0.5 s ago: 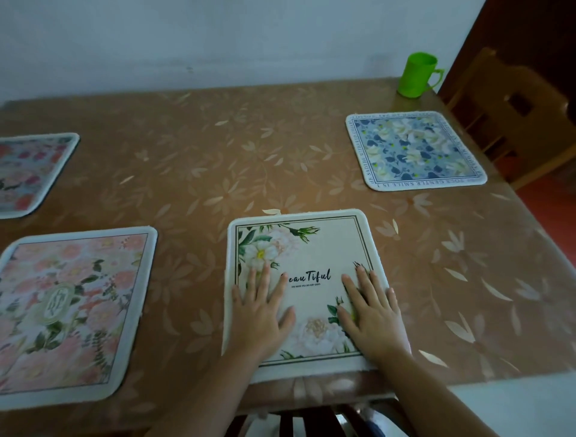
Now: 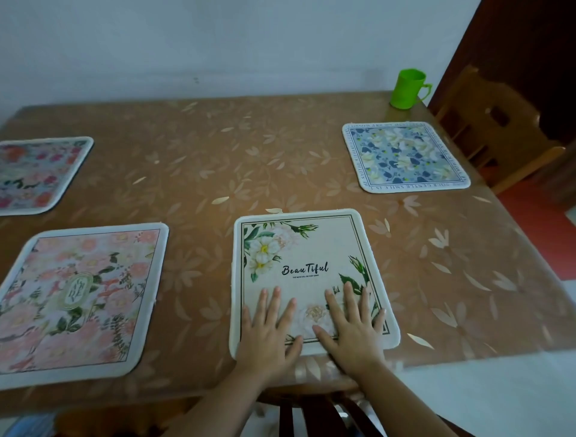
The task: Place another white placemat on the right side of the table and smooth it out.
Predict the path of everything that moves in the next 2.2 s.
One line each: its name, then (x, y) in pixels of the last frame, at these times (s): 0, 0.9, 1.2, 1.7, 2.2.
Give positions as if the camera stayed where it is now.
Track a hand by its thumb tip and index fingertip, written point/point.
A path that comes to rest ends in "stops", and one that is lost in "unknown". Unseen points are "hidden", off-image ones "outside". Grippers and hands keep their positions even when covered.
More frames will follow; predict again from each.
left hand: (301, 335)/(291, 301) (286, 358)/(267, 315) outside/(253, 395) outside outside
right hand: (315, 324)/(333, 287) (327, 324)/(328, 292) (322, 411)/(324, 374) outside outside

